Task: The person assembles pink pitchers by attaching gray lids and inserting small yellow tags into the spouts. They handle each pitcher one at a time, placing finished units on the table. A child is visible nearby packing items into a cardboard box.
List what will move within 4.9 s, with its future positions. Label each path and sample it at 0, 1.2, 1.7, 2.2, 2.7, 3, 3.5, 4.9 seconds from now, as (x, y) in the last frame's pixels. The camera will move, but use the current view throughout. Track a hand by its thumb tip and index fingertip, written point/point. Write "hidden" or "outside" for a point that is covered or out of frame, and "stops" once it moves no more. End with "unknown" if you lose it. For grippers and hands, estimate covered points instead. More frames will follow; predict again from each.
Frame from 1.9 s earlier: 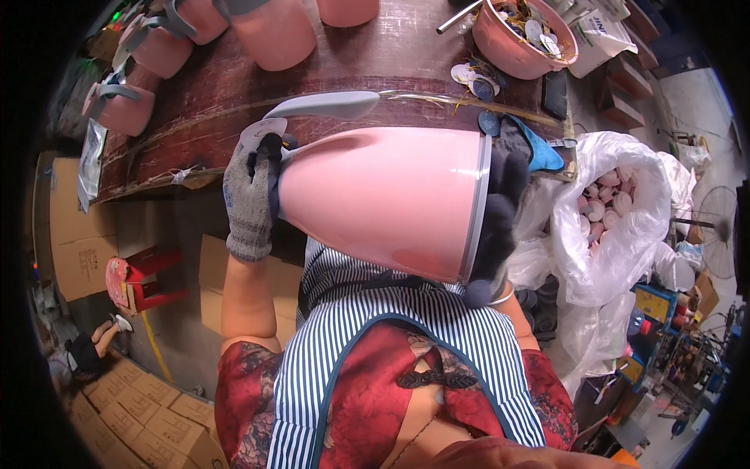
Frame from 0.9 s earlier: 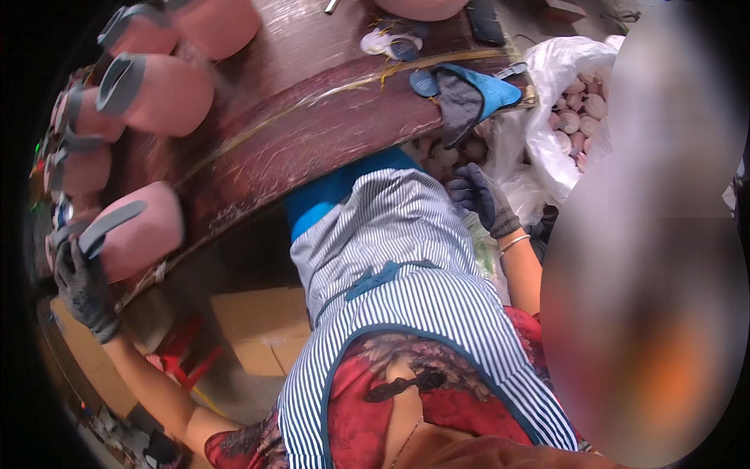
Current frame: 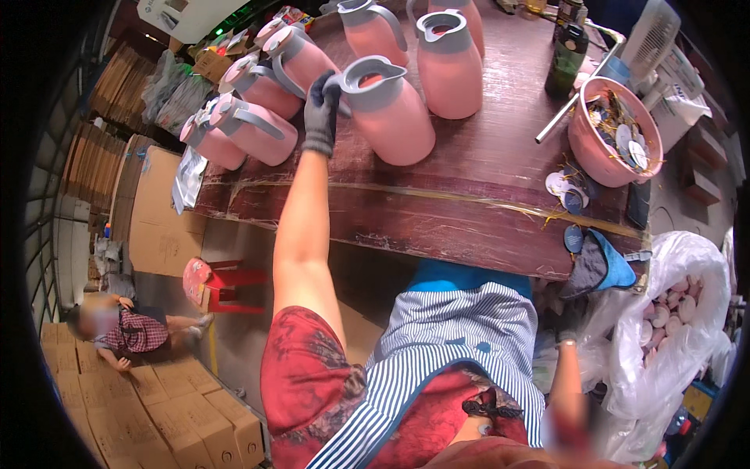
pink pitcher with gray handle: (389, 114) (458, 342) (471, 309) (464, 382) (465, 330) (462, 313) (461, 310) (451, 299)
pink lid with gray lever: hidden (511, 353) (533, 340) (513, 392) (499, 270) (466, 248) (470, 243) (441, 236)
round tag with yellow string: (573, 238) (573, 238) (573, 238) (573, 238) (549, 226) (528, 253) (484, 303) (386, 238)
left hand: (334, 84)/(328, 75) (461, 358)/(453, 321) (478, 356)/(484, 327) (456, 387)/(475, 331) (458, 307)/(451, 282) (426, 298)/(442, 283) (441, 303)/(447, 272) (374, 233)/(386, 220)
right hand: (548, 309)/(575, 290) (493, 408)/(506, 344) (520, 356)/(546, 292) (501, 449)/(491, 390) (529, 237)/(556, 216) (531, 283)/(536, 263) (492, 305)/(493, 283) (459, 275)/(461, 234)

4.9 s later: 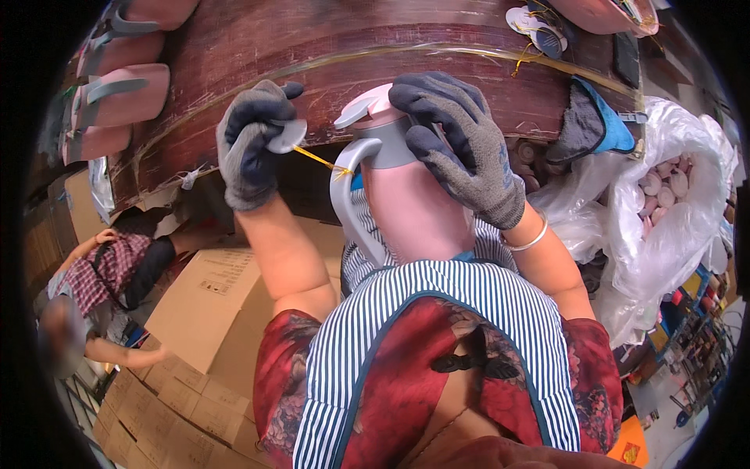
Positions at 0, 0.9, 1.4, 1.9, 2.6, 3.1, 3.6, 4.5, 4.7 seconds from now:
pink pitcher with gray handle: (412, 188) (405, 193) (378, 192) (359, 197) (408, 176) (417, 188) (427, 187) (435, 166) (384, 153)
pink lid with gray lever: (373, 106) (433, 114) (355, 142) hidden hidden hidden hidden hidden hidden
round tag with yellow string: (287, 136) hidden hidden (306, 207) (327, 170) (301, 181) (324, 149) (355, 199) (282, 136)
gray round base cap: hidden hidden (557, 271) (505, 182) (515, 210) (534, 231) (535, 237) (511, 193) (505, 182)
left hand: (274, 134)/(284, 110) (411, 153)/(414, 132) (346, 160)/(365, 127) (275, 186)/(266, 174) (305, 145)/(306, 144) (263, 153)/(265, 136) (296, 119)/(302, 112) (294, 145)/(265, 122) (251, 108)/(234, 97)
right hand: (416, 155)/(403, 95) (555, 272)/(564, 272) (549, 251)/(564, 244) (498, 197)/(508, 178) (490, 275)/(532, 177) (469, 300)/(503, 224) (539, 241)/(559, 142) (571, 191)/(527, 100) (549, 234)/(563, 110)

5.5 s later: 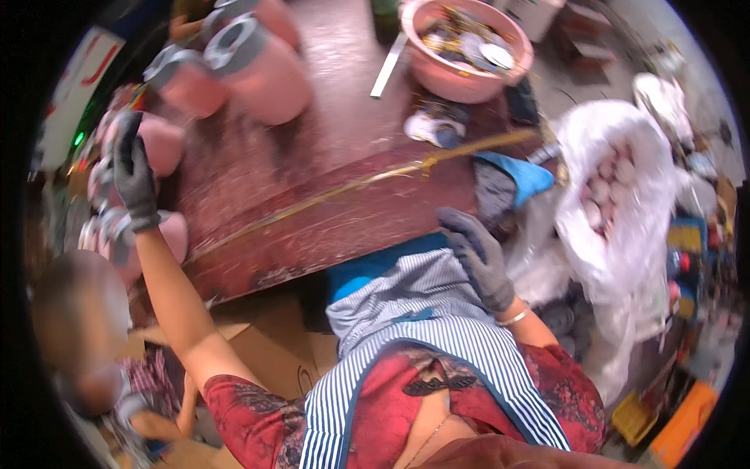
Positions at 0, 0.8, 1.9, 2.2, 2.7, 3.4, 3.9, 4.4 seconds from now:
pink pitcher with gray handle: (262, 73) (308, 132) (405, 343) (398, 329) (382, 317) (425, 346) (395, 312) (396, 302)
pink lid with gray lever: hidden hidden (470, 325) (456, 295) (466, 282) (441, 275) (348, 247) (362, 235)
left hand: (142, 135)/(148, 112) (232, 163)/(237, 147) (394, 358)/(373, 330) (402, 350)/(380, 333) (424, 340)/(408, 319) (405, 331)/(386, 307) (341, 310)/(348, 287) (359, 309)/(364, 281)
right hand: (455, 246)/(449, 216) (588, 198)/(593, 186) (465, 372)/(424, 351) (447, 351)/(428, 290) (451, 300)/(432, 251) (448, 321)/(414, 268) (466, 239)/(468, 230) (452, 194)/(460, 156)

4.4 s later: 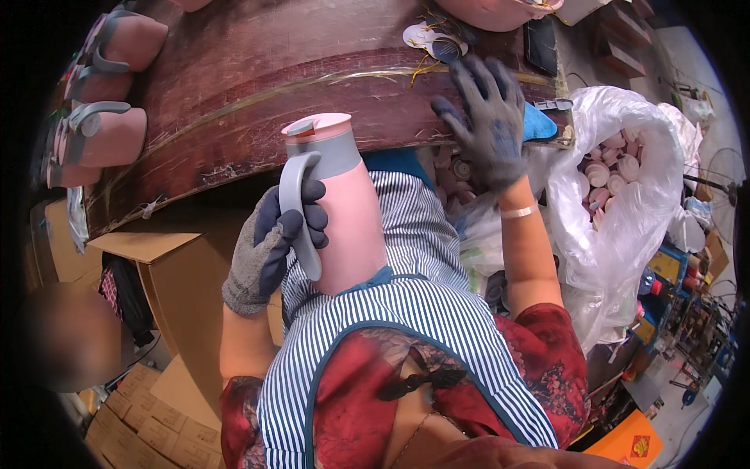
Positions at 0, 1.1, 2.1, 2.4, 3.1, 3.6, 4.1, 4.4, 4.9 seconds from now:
pink pitcher with gray handle: (340, 211) (306, 211) (295, 212) (304, 200) (368, 232) (341, 246) (296, 208) (265, 238) (301, 225)
pink lid with gray lever: (316, 125) (316, 126) (300, 117) (289, 126) (351, 128) hidden hidden hidden hidden
round tag with yellow string: (445, 50) (355, 175) (277, 147) (233, 190) (272, 175) (303, 164) (214, 163) (191, 219) (229, 203)
gray round base cap: hidden hidden hidden hidden (519, 340) (478, 317) (477, 277) (384, 228) (320, 286)
left hand: (292, 211)/(310, 184) (293, 215)/(294, 186) (248, 175)/(265, 123) (230, 173)/(236, 151) (310, 149)/(323, 125) (293, 185)/(287, 151) (205, 195)/(193, 181) (186, 242)/(180, 232) (214, 215)/(221, 215)
right hand: (437, 109)/(454, 70) (357, 193)/(354, 170) (304, 160)/(299, 133) (317, 172)/(314, 132) (372, 233)/(402, 184) (488, 298)/(491, 299) (487, 246)/(503, 218) (386, 237)/(395, 195) (377, 276)/(381, 186)

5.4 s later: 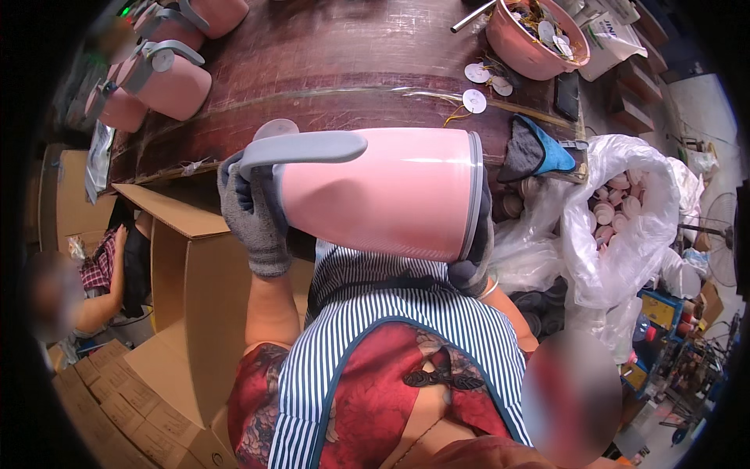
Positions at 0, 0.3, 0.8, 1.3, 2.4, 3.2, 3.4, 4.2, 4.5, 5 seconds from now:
pink pitcher with gray handle: (373, 193) (376, 180) (372, 160) (194, 67) hidden (186, 60) stops
pink pitcher with gray handle: outside outside outside outside (321, 60) (450, 234) (423, 254) (406, 263) (408, 262) (404, 248)
pink lid with gray lever: hidden hidden hidden hidden hidden (550, 205) (512, 238) (493, 264) (488, 267) (488, 236)
round tag with yellow string: (275, 132) (256, 144) hidden hidden hidden hidden hidden hidden hidden hidden
gray round base cap: (473, 195) (491, 182) (462, 139) hidden hidden hidden hidden hidden hidden hidden
left hand: (256, 161)/(261, 154) (248, 177)/(239, 152) (290, 151)/(291, 127) (170, 67)/(181, 48) (253, 84)/(240, 63) (403, 209)/(400, 170) (397, 234)/(400, 194) (392, 230)/(403, 195) (400, 221)/(411, 187) (397, 212)/(397, 184)
right hand: (449, 277)/(457, 172) (513, 224)/(475, 155) (488, 157)/(433, 145) (456, 171)/(430, 159) (607, 204)/(613, 202) (533, 265)/(569, 180) (516, 316)/(517, 217) (496, 322)/(472, 248) (502, 328)/(467, 258) (489, 288)/(470, 225)

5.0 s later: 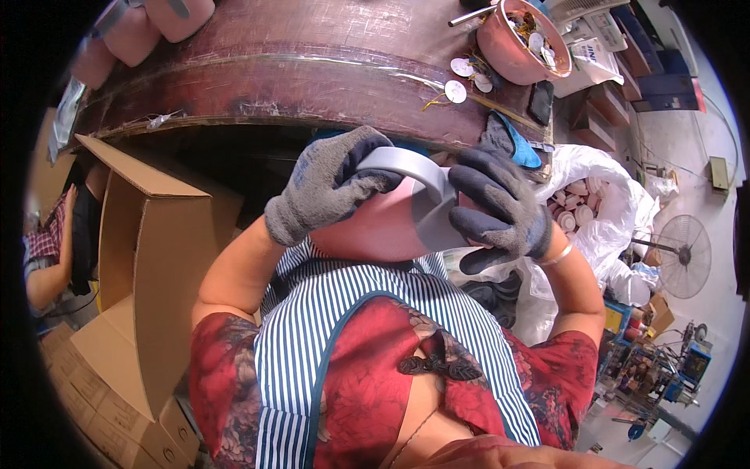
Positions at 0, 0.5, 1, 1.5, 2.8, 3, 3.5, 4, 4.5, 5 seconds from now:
pink pitcher with gray handle: (384, 213) (380, 212) (395, 193) (361, 174) (375, 152) (375, 152) (375, 152) (370, 148) (388, 172) (373, 180)
pink lid with gray lever: (471, 205) (474, 213) (467, 165) (379, 92) (387, 79) (387, 79) (387, 79) (380, 87) (374, 93) (384, 95)
round tag with yellow string: (455, 91) (455, 91) (455, 91) (455, 92) (429, 131) (413, 121) (364, 106) (347, 114) (333, 122) (321, 128)
left hand: (380, 177)/(382, 150) (400, 168)/(401, 143) (400, 166)/(394, 150) (356, 155)/(357, 138) (330, 107)/(337, 107) (320, 90)/(334, 91) (372, 115)/(374, 62) (317, 86)/(389, 61) (346, 131)/(345, 98) (342, 118)/(357, 98)
right hand: (467, 259)/(457, 192) (471, 292)/(435, 231) (463, 174)/(455, 123) (436, 133)/(449, 94) (433, 135)/(447, 89) (416, 112)/(435, 60) (382, 103)/(399, 57) (346, 150)/(358, 83) (370, 145)/(392, 90) (464, 311)/(470, 313)

